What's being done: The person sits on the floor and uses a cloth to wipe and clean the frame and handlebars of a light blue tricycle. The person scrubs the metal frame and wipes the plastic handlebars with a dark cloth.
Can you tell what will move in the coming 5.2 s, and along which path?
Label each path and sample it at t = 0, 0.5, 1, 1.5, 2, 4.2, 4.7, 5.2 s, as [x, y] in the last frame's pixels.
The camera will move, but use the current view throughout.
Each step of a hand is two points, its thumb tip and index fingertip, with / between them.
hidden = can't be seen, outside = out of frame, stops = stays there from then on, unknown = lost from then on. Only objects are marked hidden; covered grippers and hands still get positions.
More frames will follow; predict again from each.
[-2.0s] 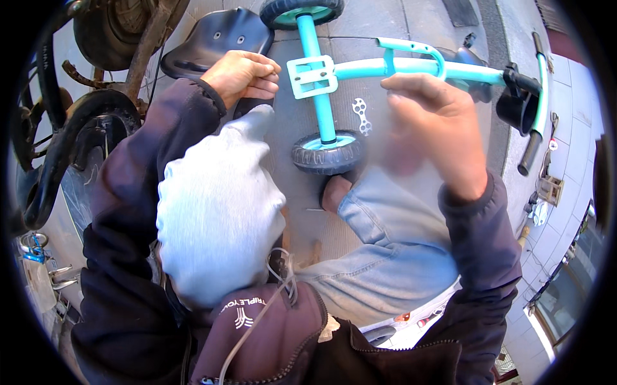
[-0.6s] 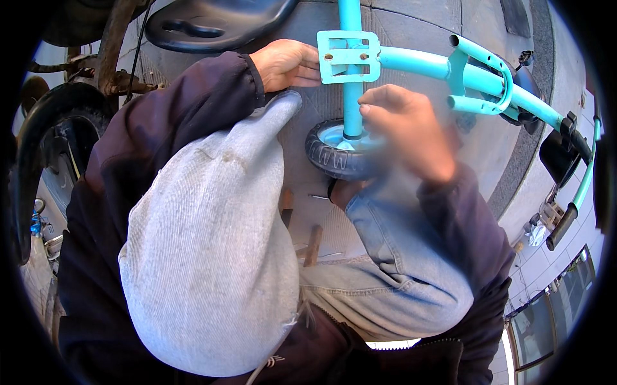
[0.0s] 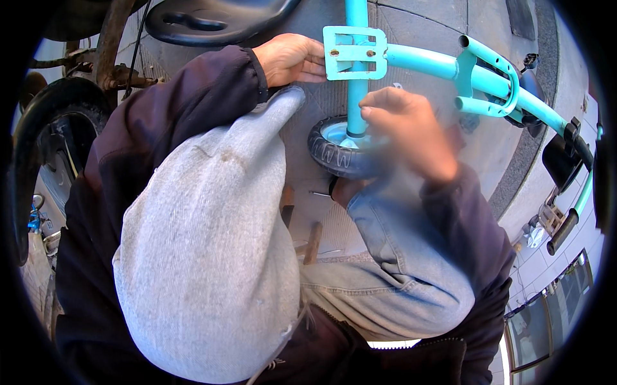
small rusty bolt: [335, 53] [335, 53] [333, 52] [333, 52] [356, 35] hidden hidden hidden
left hand: [332, 48]/[338, 56] [329, 46]/[333, 52] [325, 42]/[336, 52] [326, 42]/[334, 51] [352, 30]/[358, 37] [347, 30]/[354, 38] stops
right hand: [366, 111]/[362, 107] [368, 113]/[363, 109] [370, 109]/[365, 105] [379, 90]/[377, 82] [376, 56]/[376, 48] [357, 42]/[362, 39] stops

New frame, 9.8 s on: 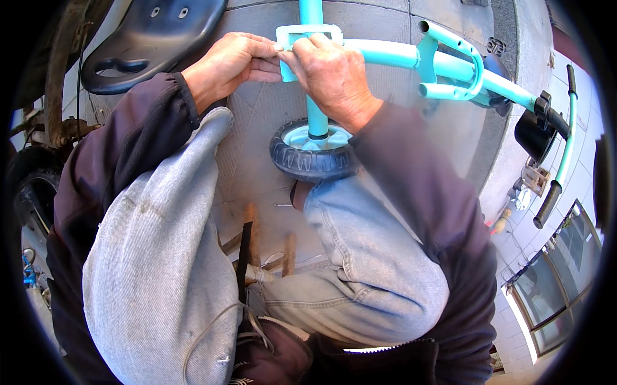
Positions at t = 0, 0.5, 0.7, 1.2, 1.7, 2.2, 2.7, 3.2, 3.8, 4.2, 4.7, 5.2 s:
left hand: [277, 45]/[285, 52] [271, 46]/[280, 54] [265, 46]/[275, 54] [262, 44]/[273, 56] [262, 46]/[273, 57] [264, 46]/[274, 57] [264, 46]/[273, 56] [270, 45]/[277, 57] stops
right hand: [290, 58]/[300, 54] [289, 63]/[290, 55] [280, 64]/[283, 54] [281, 62]/[285, 54] [276, 65]/[286, 55] [275, 66]/[281, 56] [278, 65]/[284, 56] [288, 62]/[291, 55] [291, 61]/[294, 54] [291, 64]/[293, 57] stops

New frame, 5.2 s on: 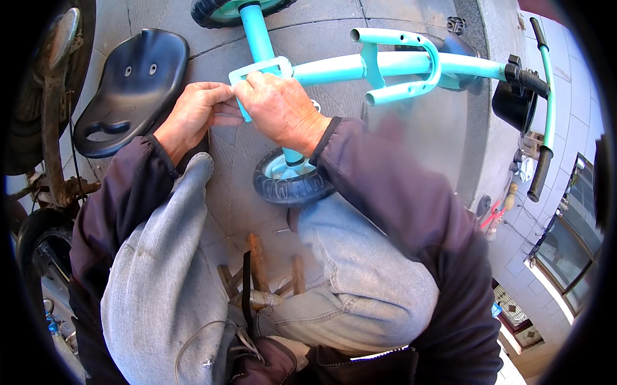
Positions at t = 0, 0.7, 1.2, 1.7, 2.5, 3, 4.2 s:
dark maroon cloth: [390, 128] [390, 128] [390, 128] [390, 128] [389, 136] [389, 157] [270, 136]
left hand: [231, 88]/[240, 95] [232, 87]/[241, 95] [229, 87]/[240, 96] [226, 87]/[239, 97] [216, 87]/[223, 102] [213, 88]/[216, 104] [238, 90]/[239, 108]
right hand: [250, 104]/[248, 93] [247, 100]/[248, 91] [245, 103]/[245, 93] [240, 107]/[243, 95] [374, 137]/[383, 131] [411, 164]/[409, 155] [286, 148]/[277, 136]

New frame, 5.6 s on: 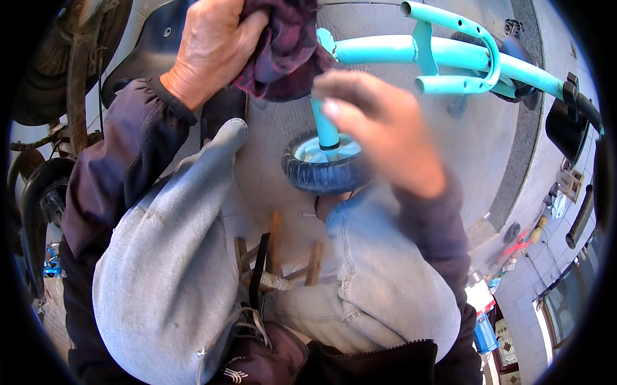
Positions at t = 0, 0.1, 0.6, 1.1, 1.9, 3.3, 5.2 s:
dark maroon cloth: [283, 50] [292, 48] [321, 53] [266, 85] [300, 127] [316, 168] [330, 2]
left hand: outside outside [314, 39]/[326, 16] [262, 66]/[270, 59] [284, 119]/[296, 111] [299, 153]/[315, 145] outside
right hand: [329, 108]/[326, 84] [377, 143]/[359, 111] [445, 51]/[443, 43] [456, 54]/[447, 41] [468, 60]/[457, 52] [457, 57]/[449, 47] [475, 71]/[463, 57]

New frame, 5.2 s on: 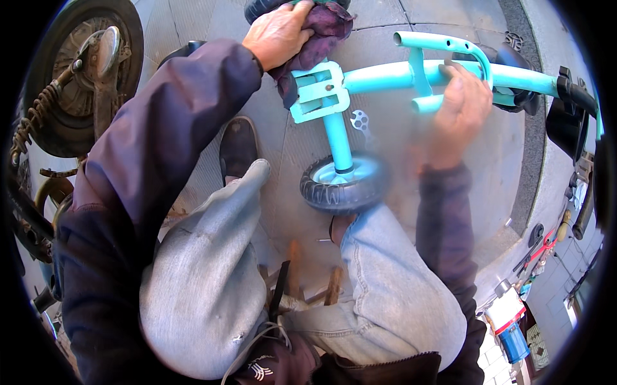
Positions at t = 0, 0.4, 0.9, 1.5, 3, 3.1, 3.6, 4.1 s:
dark maroon cloth: [316, 38] [272, 43] [310, 37] [308, 52] [432, 65] [437, 64] [516, 102] [490, 76]
left hand: [302, 28]/[301, 4] [260, 45]/[253, 29] [319, 42]/[316, 33] [315, 58]/[314, 64] [415, 47]/[423, 35] [433, 42]/[438, 37] [548, 71]/[527, 88] [424, 34]/[407, 40]
right hand: [455, 80]/[443, 68] [452, 81]/[442, 69] [450, 81]/[440, 69] [451, 79]/[441, 68] [442, 82]/[448, 73] [449, 83]/[456, 76] [456, 88]/[506, 63] [490, 117]/[505, 96]

